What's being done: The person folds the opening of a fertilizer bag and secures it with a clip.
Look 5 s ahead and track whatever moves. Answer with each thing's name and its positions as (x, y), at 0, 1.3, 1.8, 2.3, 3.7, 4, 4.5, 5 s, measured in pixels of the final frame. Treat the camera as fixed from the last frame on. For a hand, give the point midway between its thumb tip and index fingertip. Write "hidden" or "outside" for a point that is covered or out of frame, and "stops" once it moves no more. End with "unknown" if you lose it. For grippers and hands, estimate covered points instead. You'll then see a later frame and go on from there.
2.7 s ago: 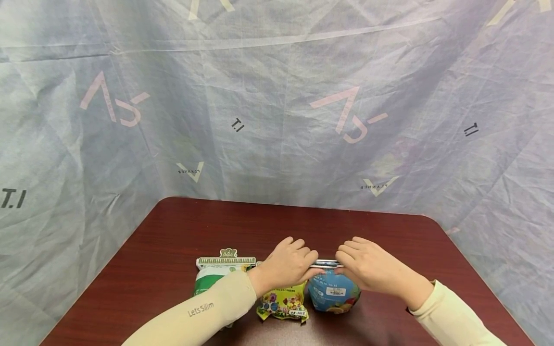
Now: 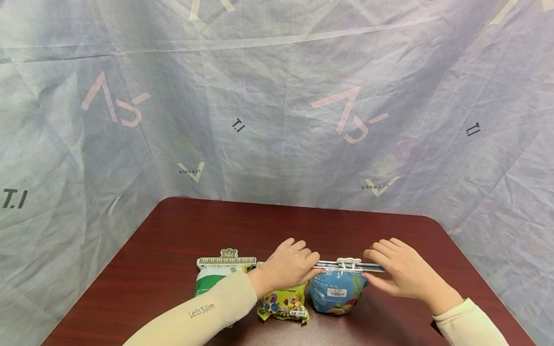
blue fertilizer bag: (337, 291) (337, 292) (337, 291) (338, 292) (337, 291) (338, 291) (342, 295) (346, 298)
right hand: (365, 267) (369, 272) (369, 271) (370, 270) (372, 269) (373, 269) (379, 270) (382, 270)

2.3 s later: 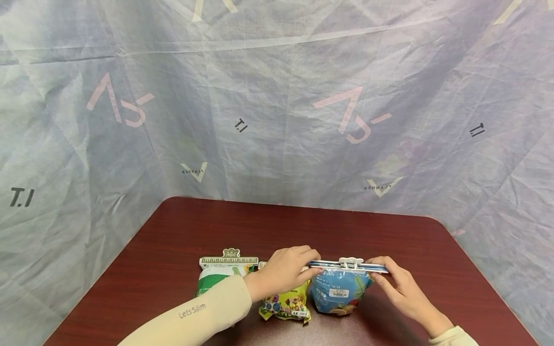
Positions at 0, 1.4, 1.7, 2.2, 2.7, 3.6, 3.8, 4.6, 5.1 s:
blue fertilizer bag: (339, 292) (339, 291) (340, 291) (343, 295) (348, 299) (355, 304) stops
left hand: (323, 270) (320, 267) (320, 265) (322, 263) (325, 263) (331, 262) (333, 262) (331, 260) (328, 259)
right hand: (372, 270) (374, 270) (375, 269) (381, 271) (385, 271) (387, 270) (388, 271) (386, 265) (379, 267)

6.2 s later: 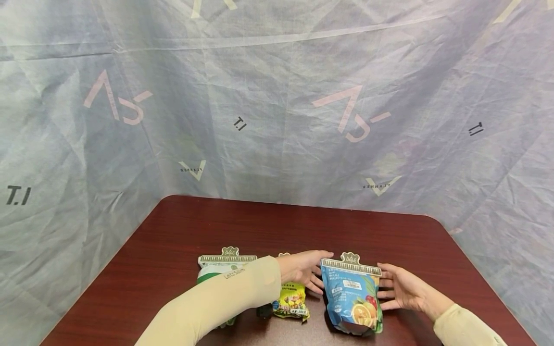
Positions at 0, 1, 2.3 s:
left hand: (330, 262) (331, 263) (319, 252)
right hand: (375, 273) (384, 271) (385, 265)

